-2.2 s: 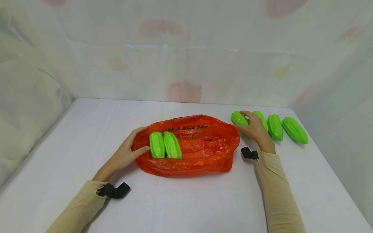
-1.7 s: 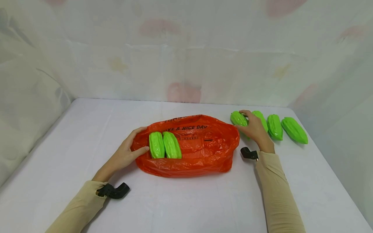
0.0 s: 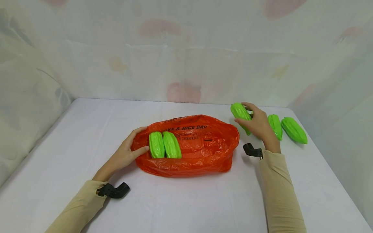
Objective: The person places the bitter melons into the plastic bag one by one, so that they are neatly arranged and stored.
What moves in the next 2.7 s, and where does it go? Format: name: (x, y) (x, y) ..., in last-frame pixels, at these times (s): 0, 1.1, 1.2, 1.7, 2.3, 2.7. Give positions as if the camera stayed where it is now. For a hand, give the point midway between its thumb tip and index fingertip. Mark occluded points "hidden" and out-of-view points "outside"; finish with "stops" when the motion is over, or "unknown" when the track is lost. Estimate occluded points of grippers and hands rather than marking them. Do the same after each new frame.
green bitter melon: (242, 117) (241, 113) (241, 113) (239, 112) (228, 115) hidden
right hand: (236, 111) (235, 106) (234, 106) (232, 105) (221, 108) unknown

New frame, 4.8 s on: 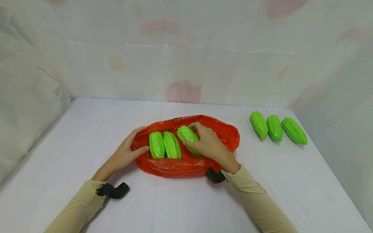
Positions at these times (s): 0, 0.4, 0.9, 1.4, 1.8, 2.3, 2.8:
right hand: (182, 135) (183, 137) (181, 136) (180, 139) (180, 139) (185, 133) (194, 126)

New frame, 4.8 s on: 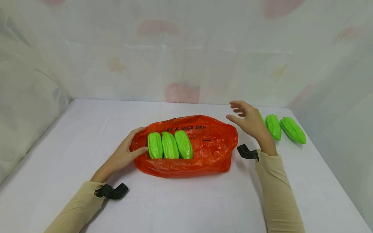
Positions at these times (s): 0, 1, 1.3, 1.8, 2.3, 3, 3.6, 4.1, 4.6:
right hand: (226, 110) (241, 110) (243, 112) (249, 114) (250, 116) (251, 119) (249, 119) stops

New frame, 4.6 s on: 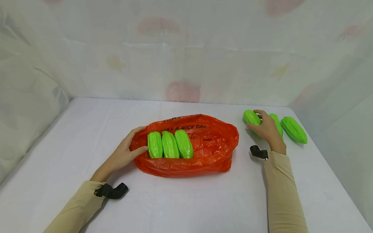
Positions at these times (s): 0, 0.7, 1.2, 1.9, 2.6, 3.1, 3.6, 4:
green bitter melon: (254, 122) (250, 120) (248, 117) (246, 115) (244, 113) (240, 112) (229, 114) (221, 116)
right hand: (248, 118) (245, 114) (243, 111) (240, 107) (237, 104) (233, 103) (222, 107) (213, 109)

